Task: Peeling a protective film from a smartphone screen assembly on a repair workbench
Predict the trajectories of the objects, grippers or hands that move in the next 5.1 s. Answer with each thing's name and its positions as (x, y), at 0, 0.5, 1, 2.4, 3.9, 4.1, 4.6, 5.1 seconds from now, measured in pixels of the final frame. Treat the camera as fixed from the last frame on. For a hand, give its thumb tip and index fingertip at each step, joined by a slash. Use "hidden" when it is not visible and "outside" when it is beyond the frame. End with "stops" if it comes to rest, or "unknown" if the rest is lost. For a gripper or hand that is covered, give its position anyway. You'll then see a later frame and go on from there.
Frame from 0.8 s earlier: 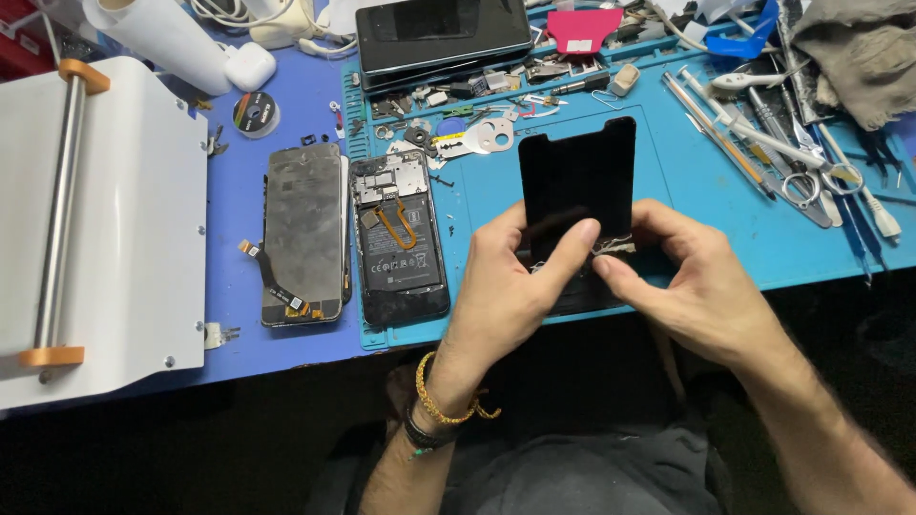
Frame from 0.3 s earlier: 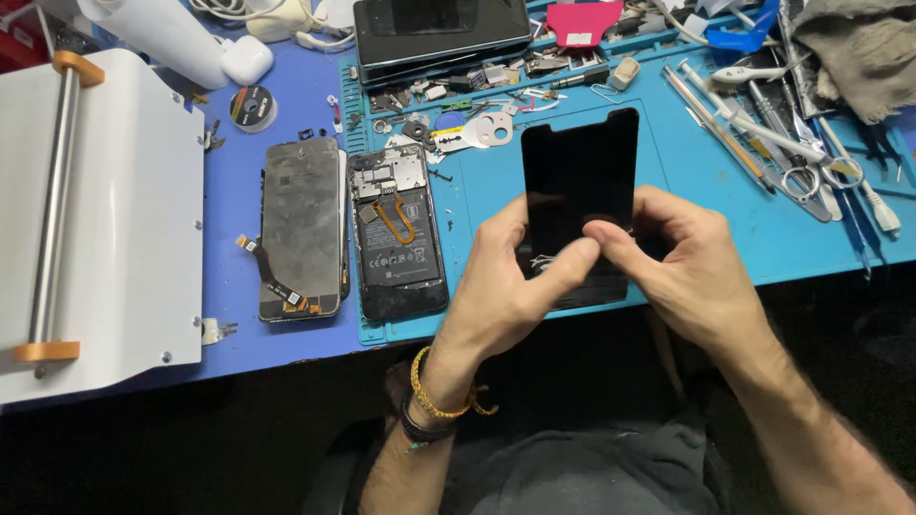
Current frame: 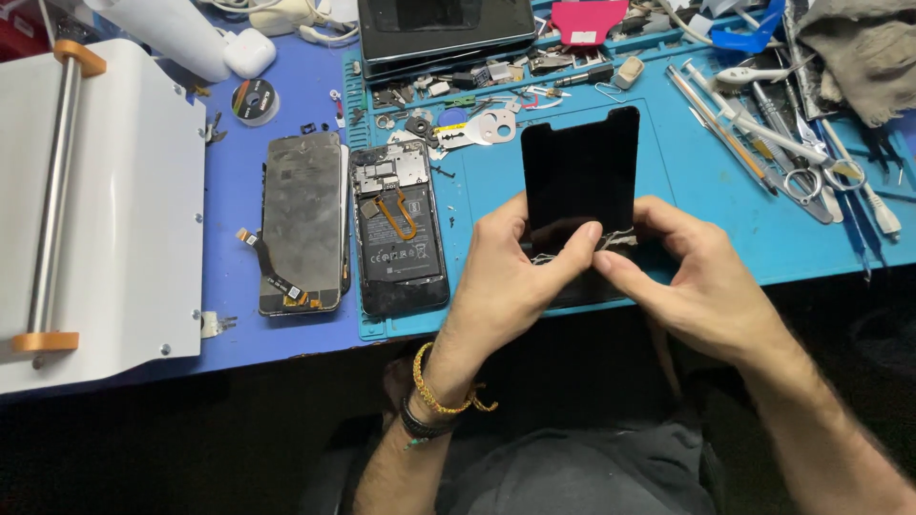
left hand: (592, 228)/(585, 216) (594, 247)/(588, 219) (588, 243)/(583, 221) (587, 241)/(575, 220) (586, 236)/(575, 233) (588, 236)/(580, 229) (585, 236)/(573, 234) (587, 235)/(573, 235)
right hand: (598, 260)/(594, 231) (603, 234)/(612, 244) (614, 233)/(613, 241) (614, 244)/(606, 233) (634, 219)/(631, 237) (619, 228)/(625, 244) (635, 232)/(629, 244) (626, 244)/(624, 246)

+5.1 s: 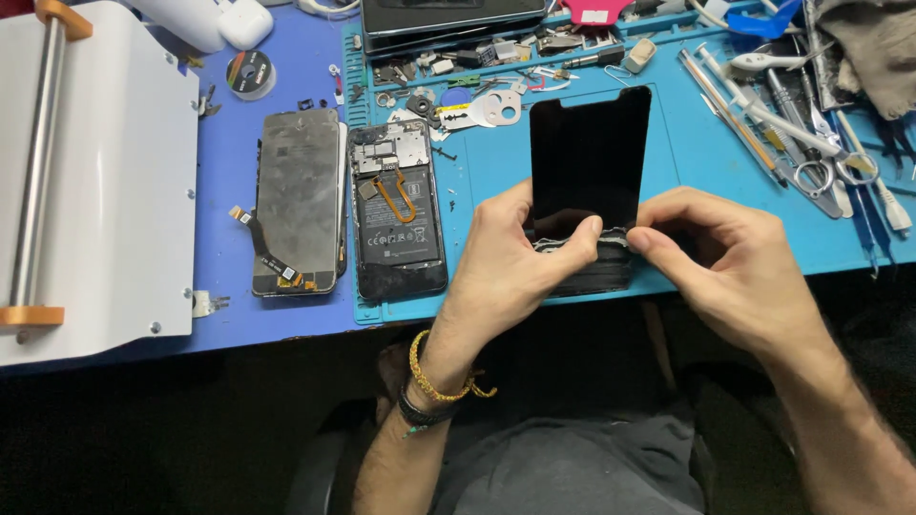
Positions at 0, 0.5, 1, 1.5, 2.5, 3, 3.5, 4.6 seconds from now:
left hand: (592, 222)/(578, 222) (594, 222)/(576, 217) (595, 225)/(585, 212) (592, 227)/(587, 204) (593, 224)/(584, 213) (590, 222)/(582, 211) (593, 225)/(584, 211) (584, 212)/(587, 206)
right hand: (632, 234)/(629, 235) (630, 230)/(631, 236) (628, 229)/(636, 239) (648, 212)/(638, 205) (617, 225)/(628, 233) (618, 215)/(626, 230) (638, 223)/(630, 215) (604, 264)/(609, 236)

